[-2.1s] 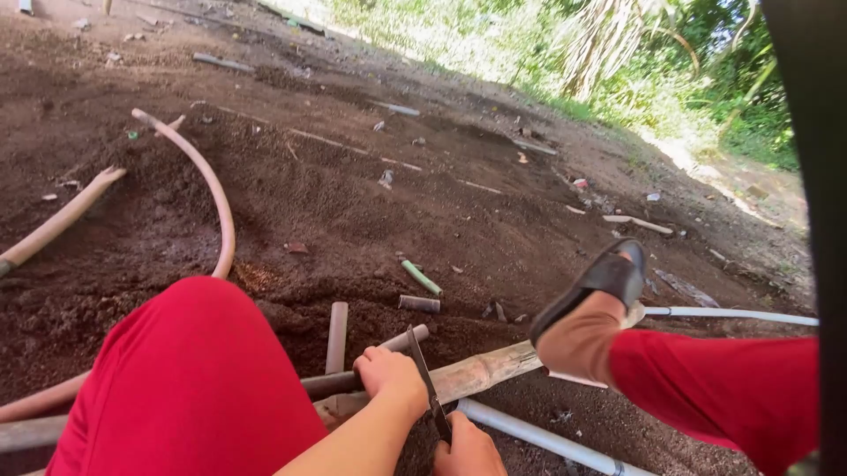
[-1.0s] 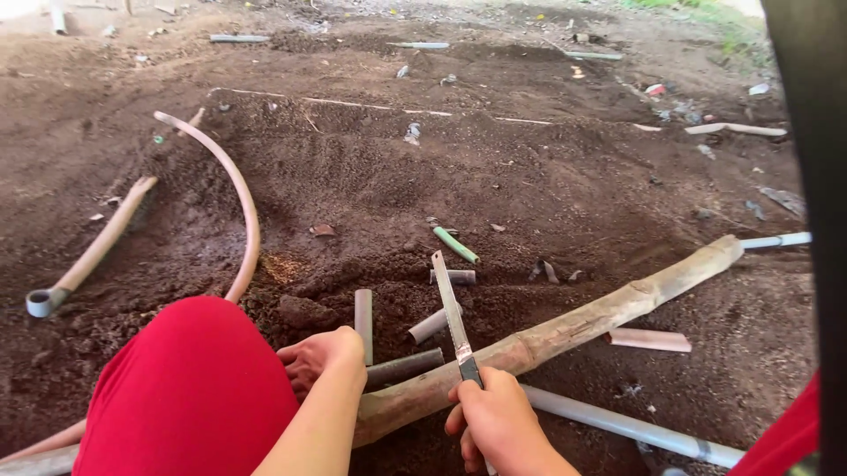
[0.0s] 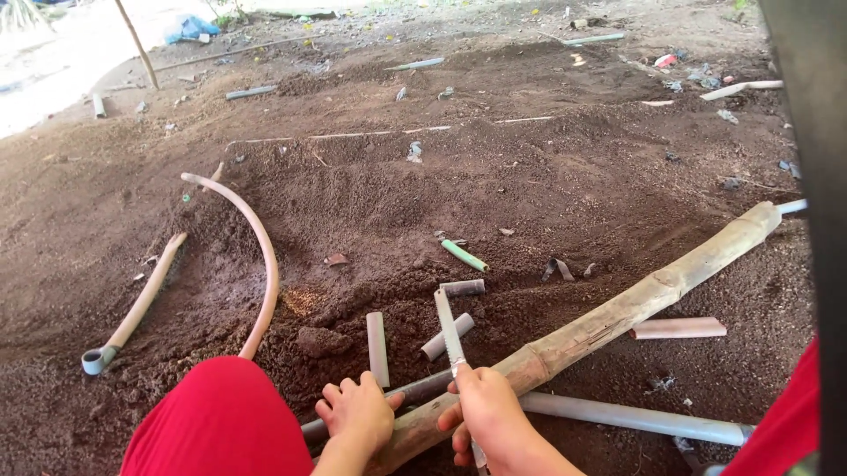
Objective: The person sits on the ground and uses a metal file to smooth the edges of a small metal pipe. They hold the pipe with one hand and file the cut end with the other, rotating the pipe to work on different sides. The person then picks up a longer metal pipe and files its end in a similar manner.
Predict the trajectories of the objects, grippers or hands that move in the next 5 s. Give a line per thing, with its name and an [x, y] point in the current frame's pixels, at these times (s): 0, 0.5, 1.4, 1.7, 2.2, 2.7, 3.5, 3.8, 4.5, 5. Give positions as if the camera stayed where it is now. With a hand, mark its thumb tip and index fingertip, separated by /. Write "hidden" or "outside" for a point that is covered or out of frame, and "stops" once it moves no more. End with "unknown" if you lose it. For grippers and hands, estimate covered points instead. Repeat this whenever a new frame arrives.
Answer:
hacksaw blade: [458, 364] [477, 369] [456, 371] [439, 375] [412, 389] [449, 365] [477, 384] [486, 377] [509, 359] [492, 397]
long gray pipe with a dark end: [315, 431] [317, 429] [279, 437] [280, 431] [226, 445] [254, 433] [295, 415] [278, 423] [272, 435] [276, 431]
left hand: [397, 394]/[368, 392] [423, 418]/[378, 395] [397, 455]/[379, 381] [392, 444]/[374, 373] [401, 433]/[375, 369] [394, 434]/[369, 366] [403, 433]/[370, 366] [400, 391]/[398, 356] [411, 414]/[408, 367] [451, 405]/[408, 362]
right hand: [468, 368]/[454, 390] [477, 408]/[464, 411] [446, 399]/[434, 401] [435, 394]/[418, 405] [415, 425]/[402, 433] [446, 388]/[431, 398] [495, 422]/[503, 431] [520, 451]/[515, 427] [504, 395]/[503, 404] [500, 445]/[501, 452]

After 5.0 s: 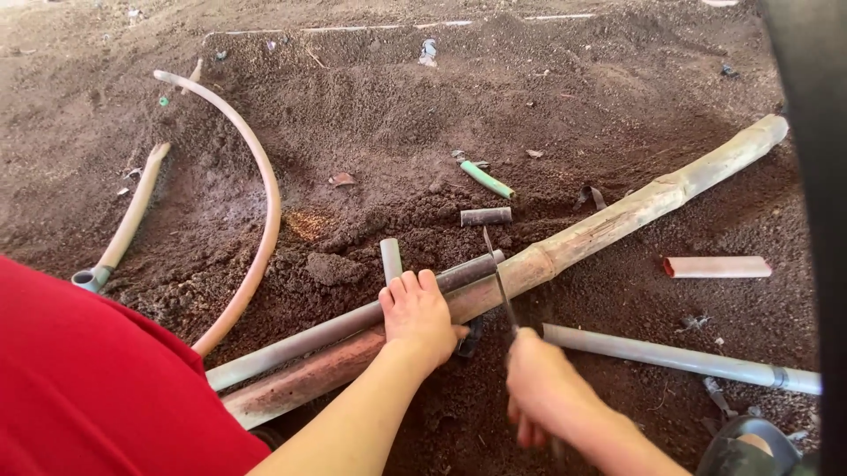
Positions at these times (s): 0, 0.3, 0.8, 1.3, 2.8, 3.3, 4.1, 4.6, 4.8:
hacksaw blade: [511, 317] [518, 317] [531, 266] [518, 314] [513, 311] [524, 311] [530, 284] [532, 293] [527, 308]
left hand: [464, 326]/[420, 285] [415, 299]/[419, 300] [425, 308]/[415, 299] [422, 297]/[419, 291] [447, 311]/[430, 279] [438, 308]/[430, 288] [441, 309]/[434, 282] [440, 297]/[431, 289] [436, 297]/[423, 283]
right hand: [519, 363]/[518, 369] [516, 346]/[523, 370] [525, 291]/[522, 295] [526, 351]/[522, 361] [516, 328]/[515, 347] [538, 337]/[536, 345] [533, 310]/[543, 337] [539, 309]/[535, 325] [531, 323]/[531, 352]

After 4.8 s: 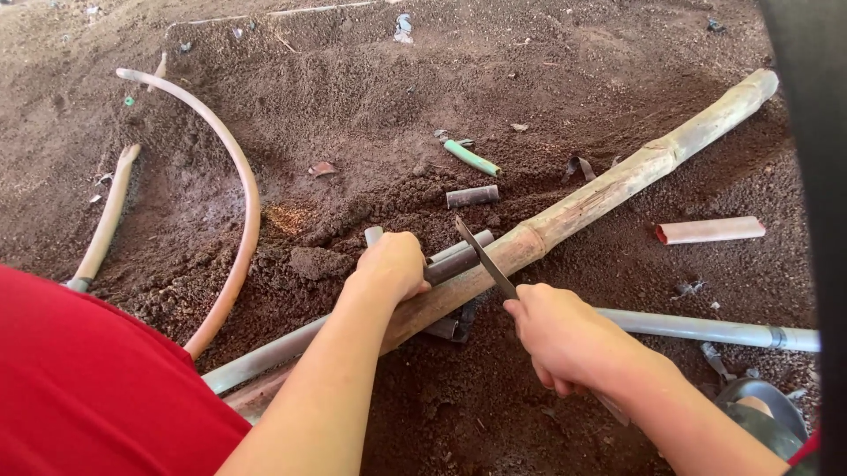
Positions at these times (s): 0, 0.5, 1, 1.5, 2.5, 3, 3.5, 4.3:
long gray pipe with a dark end: [271, 352] [285, 345] [291, 348] [291, 349] [292, 343] [293, 346] [293, 343] [293, 338]
left hand: [424, 289]/[410, 276] [424, 279]/[427, 276] [420, 274]/[424, 277] [423, 274]/[428, 278] [424, 273]/[429, 274] [426, 275]/[431, 275] [422, 271]/[428, 272] [435, 283]/[434, 271]
right hand: [519, 312]/[520, 341] [517, 296]/[520, 327] [534, 337]/[509, 333] [524, 340]/[512, 335] [541, 345]/[515, 335] [509, 316]/[514, 356] [515, 310]/[524, 357] [522, 296]/[529, 341]

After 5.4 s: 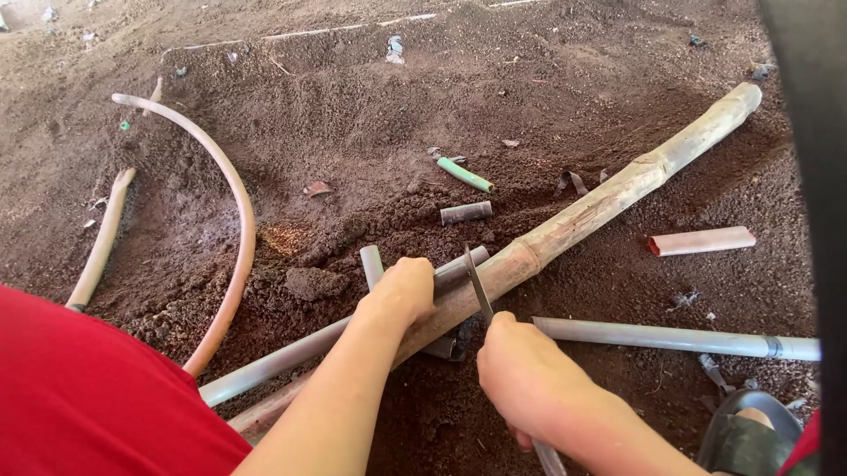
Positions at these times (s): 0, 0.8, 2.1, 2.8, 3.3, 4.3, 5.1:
left hand: [423, 311]/[423, 298] [417, 302]/[424, 296] [428, 305]/[437, 291] [424, 296]/[438, 287] [431, 298]/[440, 283] [441, 302]/[436, 281] [438, 297]/[441, 283]
right hand: [509, 358]/[504, 374] [505, 369]/[500, 368] [505, 361]/[501, 373] [499, 365]/[499, 356] [500, 345]/[506, 364] [493, 346]/[502, 364] [504, 355]/[500, 361]

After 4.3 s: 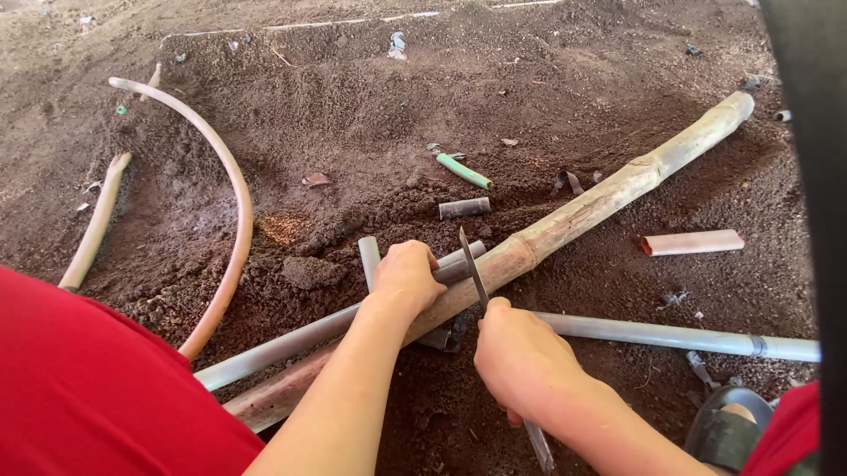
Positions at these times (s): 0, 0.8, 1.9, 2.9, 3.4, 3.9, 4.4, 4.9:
hacksaw blade: [487, 311] [484, 307] [529, 283] [509, 284] [477, 277] [463, 275] [481, 291] [502, 243]
long gray pipe with a dark end: [271, 350] [273, 351] [317, 351] [71, 447] [35, 425] outside [254, 110] [314, 100]
left hand: [436, 294]/[432, 273] [434, 289]/[436, 275] [486, 219]/[467, 228] [215, 335]/[129, 381] [163, 394]/[179, 390] [11, 224]/[18, 231] [377, 209]/[371, 211] [417, 187]/[439, 199]
right hand: [488, 334]/[496, 353] [499, 344]/[494, 350] [505, 266]/[497, 280] [499, 264]/[496, 271] [469, 278]/[465, 286] [471, 297]/[492, 330] [471, 320]/[456, 332] [487, 265]/[480, 291]

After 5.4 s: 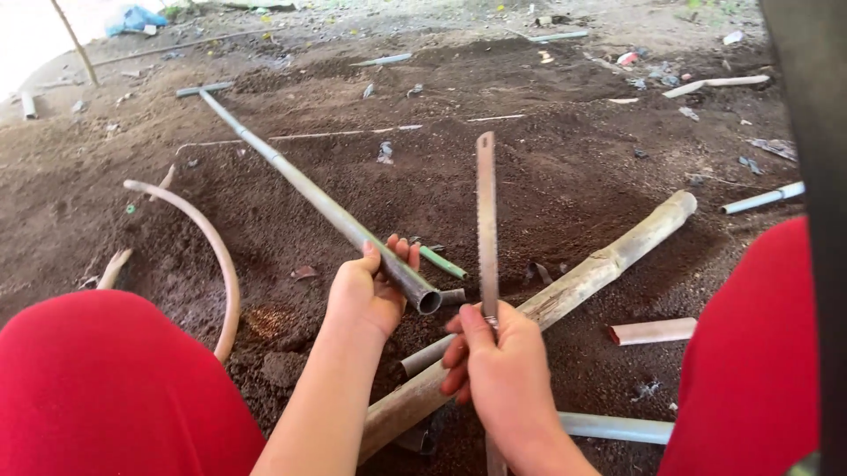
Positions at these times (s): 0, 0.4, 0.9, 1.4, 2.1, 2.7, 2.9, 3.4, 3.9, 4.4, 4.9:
hacksaw blade: [490, 291] [434, 281] [448, 305] [464, 312] [487, 306] [488, 317] [526, 353] [499, 312] [494, 309] [502, 329] [475, 313]
long gray pipe with a dark end: [302, 182] [303, 182] [306, 184] [314, 178] [318, 184] [317, 185] [319, 185] [324, 180] [323, 184] [319, 186] [313, 185]
left hand: [367, 246]/[387, 245] [398, 254]/[414, 254] [385, 247]/[408, 249] [405, 249]/[423, 245] [420, 254]/[439, 246] [427, 255]/[441, 251] [430, 256]/[436, 247] [431, 253]/[450, 253] [427, 261]/[446, 258] [421, 271]/[438, 262] [385, 254]/[415, 254]
right hand: [470, 311]/[450, 330] [447, 306]/[427, 258] [458, 319]/[445, 290] [463, 324]/[467, 283] [486, 315]/[479, 288] [486, 328]/[471, 309] [520, 320]/[501, 325] [496, 319]/[472, 333] [497, 316]/[476, 299] [502, 311]/[480, 316] [479, 326]/[471, 300]

